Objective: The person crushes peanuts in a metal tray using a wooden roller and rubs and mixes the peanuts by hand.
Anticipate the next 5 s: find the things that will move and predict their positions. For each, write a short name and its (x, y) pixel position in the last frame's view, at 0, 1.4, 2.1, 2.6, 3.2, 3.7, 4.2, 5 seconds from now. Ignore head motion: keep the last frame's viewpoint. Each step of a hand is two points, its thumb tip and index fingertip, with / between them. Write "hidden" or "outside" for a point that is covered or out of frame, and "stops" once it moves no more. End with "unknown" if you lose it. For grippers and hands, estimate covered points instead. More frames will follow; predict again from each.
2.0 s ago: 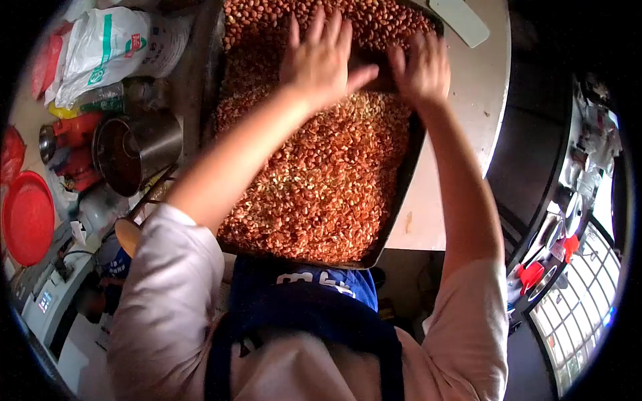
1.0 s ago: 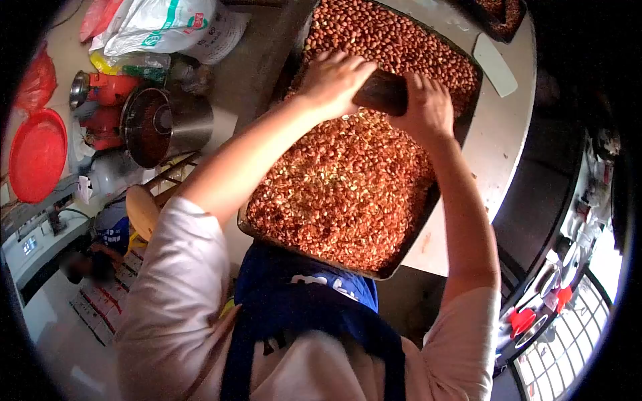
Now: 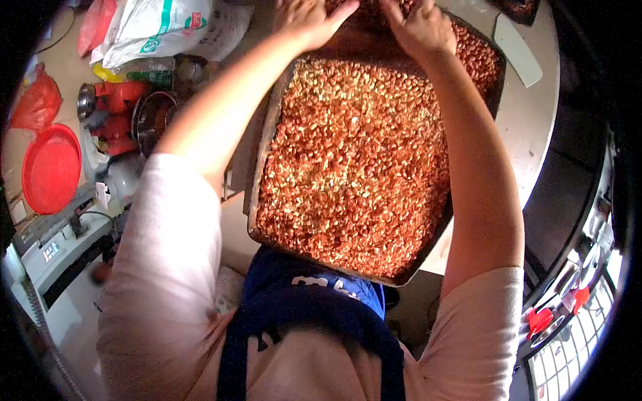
wooden roller: (365, 42) (363, 38) (371, 75) (374, 94) (372, 40) (366, 57) (368, 69) (332, 197)
crushed peanuts: (355, 172) (355, 172) (355, 172) (355, 172) (355, 172) (355, 172) (355, 172) (343, 147)
left hand: (352, 4)/outside outside (370, 53)/(343, 2) (359, 118)/(356, 66) (358, 11)/outside (363, 47)/outside (333, 83)/(349, 36) (299, 213)/(290, 166)
right hand: (387, 4)/outside (384, 6)/outside (391, 58)/(433, 44) (388, 118)/(417, 75) (391, 4)/outside (381, 42)/(416, 27) (387, 102)/(405, 57) (330, 100)/(320, 65)

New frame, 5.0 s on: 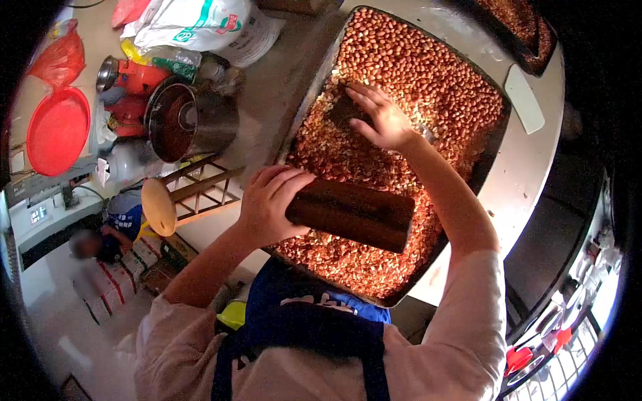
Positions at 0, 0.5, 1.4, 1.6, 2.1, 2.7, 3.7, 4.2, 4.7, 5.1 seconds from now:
wooden roller: (343, 211) (340, 127) (374, 119) (374, 119) (374, 119) (374, 119) (374, 119) (384, 119) (379, 177) (379, 177)
crushed peanuts: (356, 168) (347, 225) (357, 227) (356, 228) (348, 225) (344, 223) (337, 226) (349, 233) stops
whole red-skinned peanuts: (421, 70) (421, 70) (421, 70) (421, 70) (421, 70) (421, 70) (421, 70) (421, 70) (437, 74) (436, 76)
left hand: (310, 221)/(313, 174) (308, 169)/(291, 116) (427, 191)/(443, 159) (440, 190)/(455, 159) (374, 229)/(382, 220) (317, 187)/(319, 159) (296, 244)/(302, 215) (363, 144)/(376, 91) (386, 164)/(406, 124) (412, 79)/(410, 45)
right hand: (354, 123)/(351, 89) (327, 216)/(319, 196) (438, 172)/(444, 154) (439, 180)/(451, 161) (383, 240)/(386, 227) (399, 192)/(403, 167) (324, 239)/(326, 215) (412, 182)/(422, 161) (470, 114)/(493, 99) (444, 102)/(471, 87)

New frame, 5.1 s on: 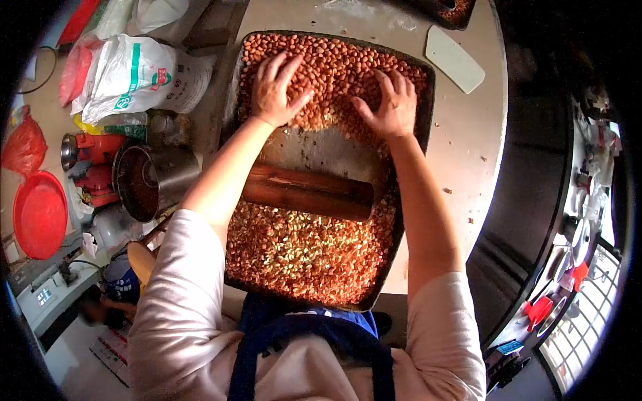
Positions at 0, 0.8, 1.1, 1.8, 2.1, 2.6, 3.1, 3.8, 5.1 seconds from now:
wooden roller: (306, 192) (306, 192) (306, 192) (309, 202) (301, 201) (296, 172) (297, 157) (337, 167) (332, 155)
whole red-skinned peanuts: (331, 78) (323, 103) (323, 101) (320, 104) (289, 107) stops
left hand: (312, 90)/(300, 56) (313, 115)/(298, 78) (317, 144)/(291, 106) (330, 186)/(320, 141) (288, 218)/(277, 181) (292, 170)/(269, 119) (294, 137)/(267, 85) (340, 174)/(325, 125) (302, 168)/(318, 130)
right hand: (353, 99)/(379, 71) (352, 92)/(367, 76) (358, 100)/(385, 85) (380, 123)/(398, 109) (343, 183)/(359, 152) (316, 151)/(345, 129) (309, 126)/(346, 106) (355, 162)/(382, 136) (350, 180)/(361, 136)

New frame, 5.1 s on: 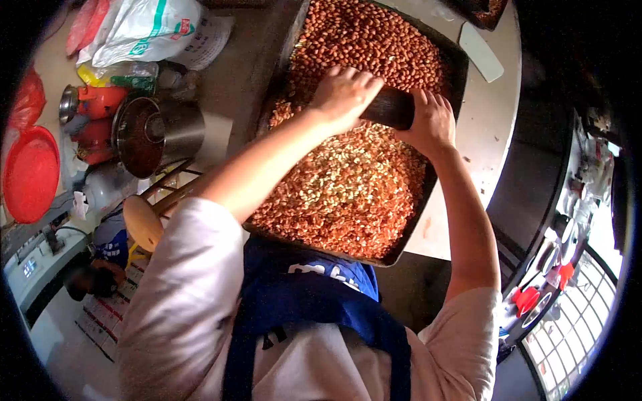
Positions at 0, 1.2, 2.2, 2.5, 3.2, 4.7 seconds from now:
wooden roller: (383, 105) (350, 59) (346, 86) (390, 115) (401, 104) (345, 69)
left hand: (352, 113)/(376, 80) (345, 36)/outside (317, 97)/(336, 56) (384, 133)/(386, 89) (399, 115)/(395, 71) (345, 51)/(326, 7)
right hand: (396, 130)/(412, 93) (368, 36)/(405, 26) (367, 113)/(381, 73) (403, 123)/(425, 99) (415, 100)/(435, 88) (361, 56)/(391, 37)

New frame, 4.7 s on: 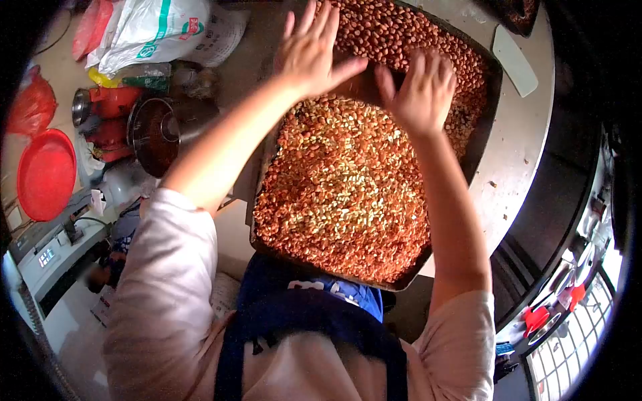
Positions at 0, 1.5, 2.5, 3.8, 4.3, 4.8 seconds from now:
wooden roller: (361, 85) (353, 119) (374, 64) (440, 87) (433, 104) (428, 122)
left hand: (361, 64)/(336, 9) (334, 151)/(335, 104) (377, 32)/outside (444, 54)/(421, 0) (434, 105)/(423, 49) (422, 147)/(420, 93)
right hand: (380, 71)/(417, 46) (370, 148)/(385, 110) (393, 38)/(430, 22) (458, 60)/(483, 43) (449, 98)/(473, 83) (440, 131)/(465, 110)

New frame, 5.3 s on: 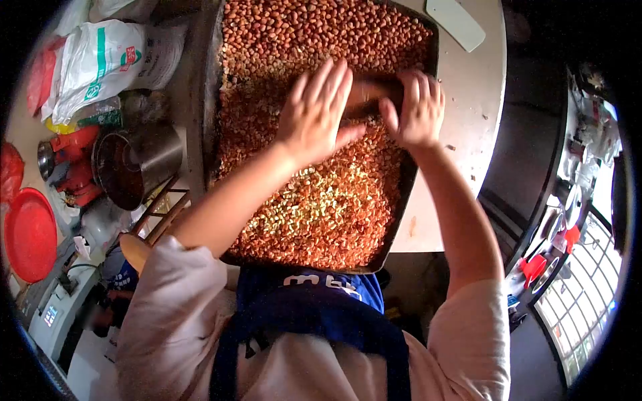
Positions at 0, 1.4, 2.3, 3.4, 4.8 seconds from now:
wooden roller: (363, 95) (286, 41) (296, 74) (290, 44) (364, 61)
left hand: (367, 118)/(347, 60) outside (266, 100)/(265, 52) (283, 22)/outside (363, 35)/outside
right hand: (378, 90)/(403, 67) outside (325, 101)/(332, 49) (305, 18)/outside (378, 38)/(401, 22)

